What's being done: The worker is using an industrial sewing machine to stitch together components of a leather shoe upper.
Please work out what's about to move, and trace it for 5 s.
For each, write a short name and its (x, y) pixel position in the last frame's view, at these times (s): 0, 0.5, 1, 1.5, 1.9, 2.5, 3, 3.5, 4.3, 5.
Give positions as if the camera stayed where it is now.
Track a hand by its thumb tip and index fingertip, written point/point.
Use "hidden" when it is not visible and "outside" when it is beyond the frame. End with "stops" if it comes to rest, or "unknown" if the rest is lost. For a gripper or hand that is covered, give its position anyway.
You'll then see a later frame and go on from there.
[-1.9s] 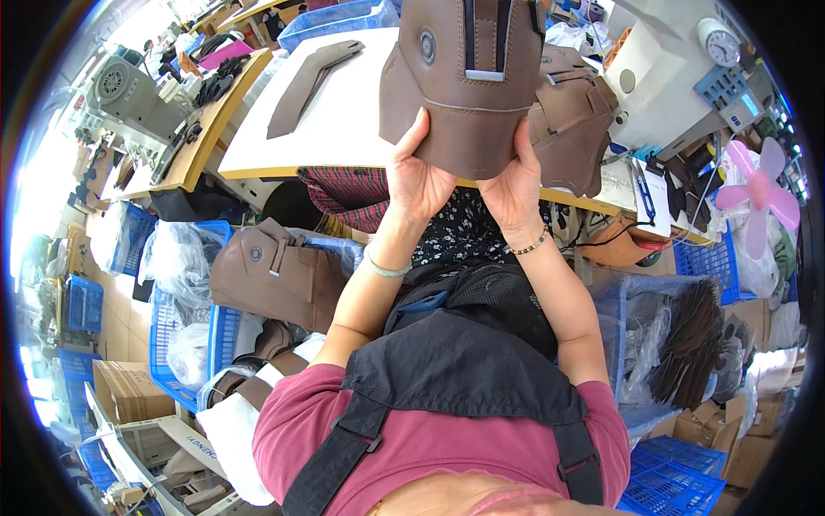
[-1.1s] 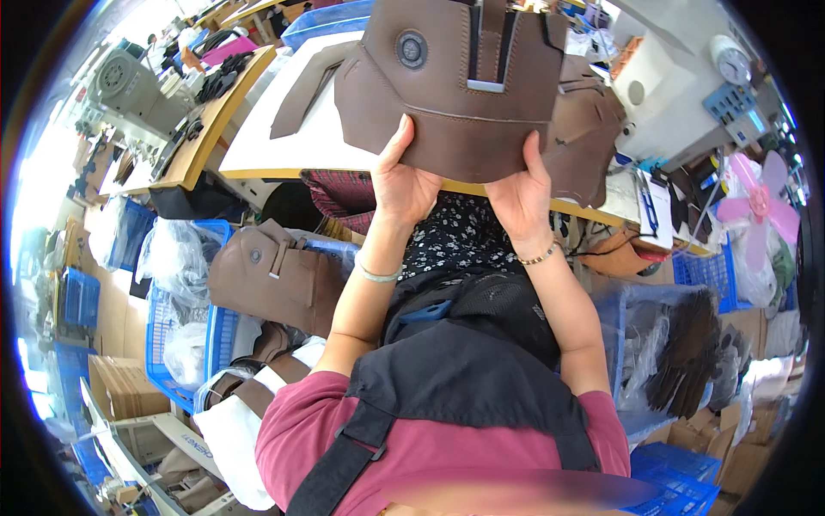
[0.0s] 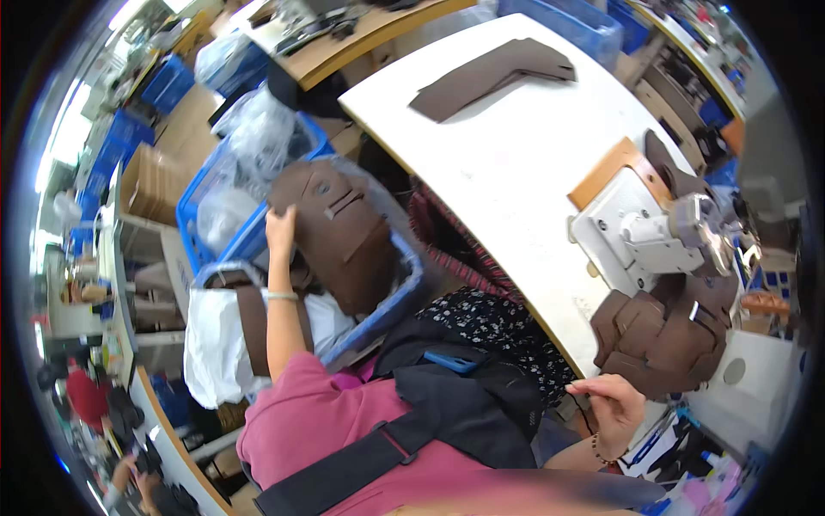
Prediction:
brown shoe upper with stitched-on strip: (333, 226) (391, 267) stops
curved brown leather strip: (490, 72) (490, 72) (534, 131) (544, 198) (554, 217) (601, 235) (621, 275) (615, 276) (625, 309) (637, 312)
brown shoe upper panel with round badge: (690, 322) (690, 322) (681, 321) (687, 362) (656, 320) (647, 305) (644, 307) (646, 310) (652, 323) (659, 334)
left hand: (293, 200)/(275, 197) (495, 72)/(489, 42) (553, 134)/(558, 93) (587, 161)/(574, 110) (587, 162)/(571, 119) (634, 141)/(646, 124) (658, 203)/(675, 162) (615, 204)/(675, 222) (622, 264)/(690, 266) (614, 258)/(692, 271)
right hand: (584, 394)/(587, 380) (732, 343)/(737, 334) (686, 284)/(727, 282) (744, 354)/(740, 352) (706, 291)/(700, 296) (692, 279)/(695, 300) (692, 275)/(692, 289) (694, 275)/(693, 289) (703, 288)/(699, 291) (706, 294)/(703, 290)

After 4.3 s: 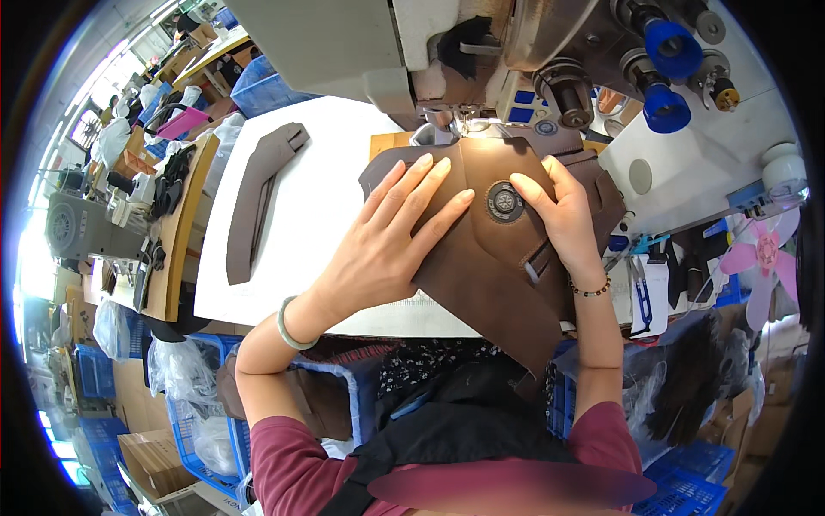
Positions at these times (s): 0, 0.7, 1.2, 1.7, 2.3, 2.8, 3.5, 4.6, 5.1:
curved brown leather strip: (454, 284) (461, 279) (462, 266) (460, 266) (456, 267) (453, 264) (448, 271) (459, 260) (460, 248)
brown shoe upper panel with round badge: (516, 245) (527, 242) (528, 231) (526, 231) (526, 231) (526, 231) (519, 235) (529, 230) (528, 216)
left hand: (424, 253)/(468, 193) (407, 262)/(471, 195) (412, 252)/(476, 184) (409, 253)/(474, 185) (409, 248)/(467, 186) (416, 243)/(465, 183) (419, 233)/(446, 203) (449, 229)/(458, 215) (447, 215)/(458, 201)

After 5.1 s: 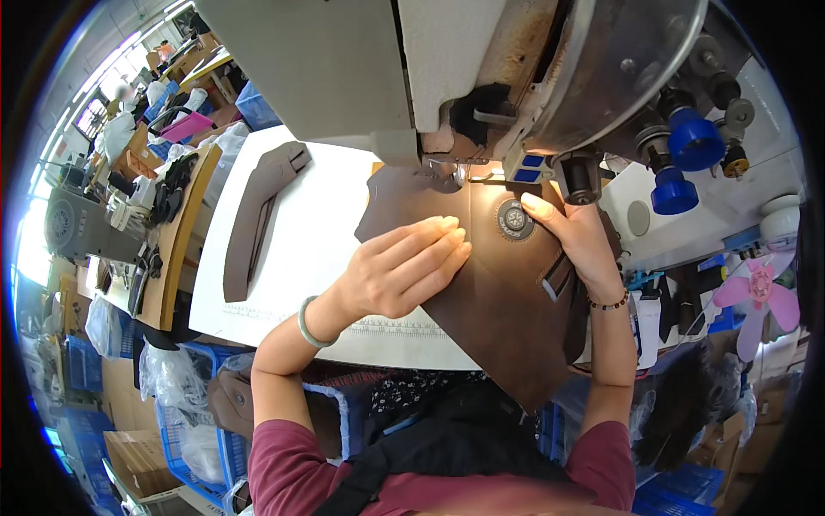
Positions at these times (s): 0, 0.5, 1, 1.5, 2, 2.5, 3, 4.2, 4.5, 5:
curved brown leather strip: (458, 290) (463, 278) (461, 262) (464, 251) (469, 188) (474, 267) (480, 263) (466, 253) (456, 246) (447, 234)
brown shoe upper panel with round badge: (526, 261) (527, 246) (528, 233) (527, 229) (528, 233) (524, 231) (524, 232) (521, 236) (515, 238) (508, 245)
left hand: (446, 257)/(458, 244) (445, 245)/(458, 226) (442, 233)/(459, 211) (447, 232)/(460, 205) (432, 218)/(442, 191) (432, 254)/(467, 225) (436, 259)/(465, 225) (445, 249)/(473, 214) (437, 254)/(466, 207) (446, 252)/(466, 215)
right hand: (529, 196)/(516, 194) (537, 170)/(525, 179) (540, 159)/(539, 184) (540, 153)/(542, 177) (553, 181)/(535, 170) (536, 199)/(528, 170) (540, 201)/(540, 172) (531, 205)/(538, 168) (529, 211)/(533, 167) (527, 210)/(530, 176)

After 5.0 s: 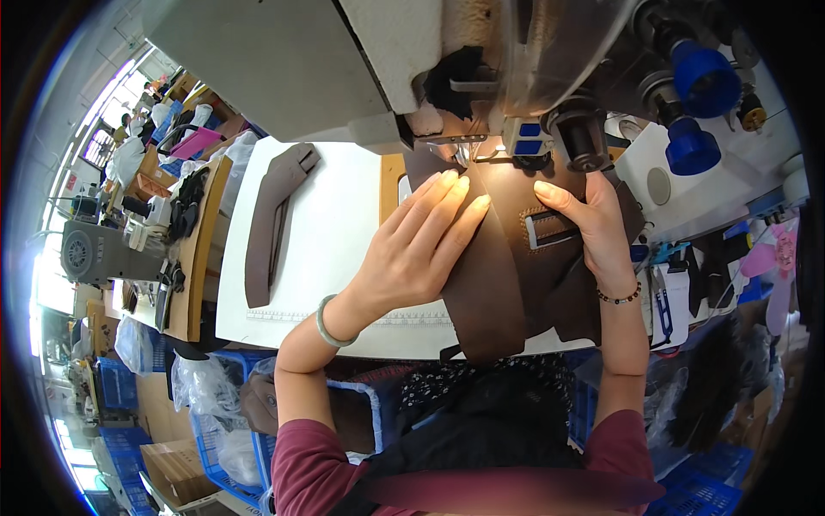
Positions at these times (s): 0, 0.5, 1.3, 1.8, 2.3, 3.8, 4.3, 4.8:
curved brown leather strip: (458, 219) (452, 221) (451, 215) (446, 200) hidden (440, 182) (436, 166) (443, 214)
brown shoe upper panel with round badge: (523, 226) (515, 226) (517, 226) (520, 232) (516, 219) (514, 210) (512, 188) (512, 194)
left hand: (459, 238)/(475, 198) (454, 238)/(468, 196) (468, 243)/(481, 228) (468, 241)/(477, 235) unknown
right hand: (539, 187)/(539, 151) (542, 213)/(524, 198) (544, 207)/(527, 198) (547, 207)/(541, 192) (544, 197)/(540, 183) (540, 234)/(527, 202) (540, 212)/(524, 185) (539, 193)/(522, 173)

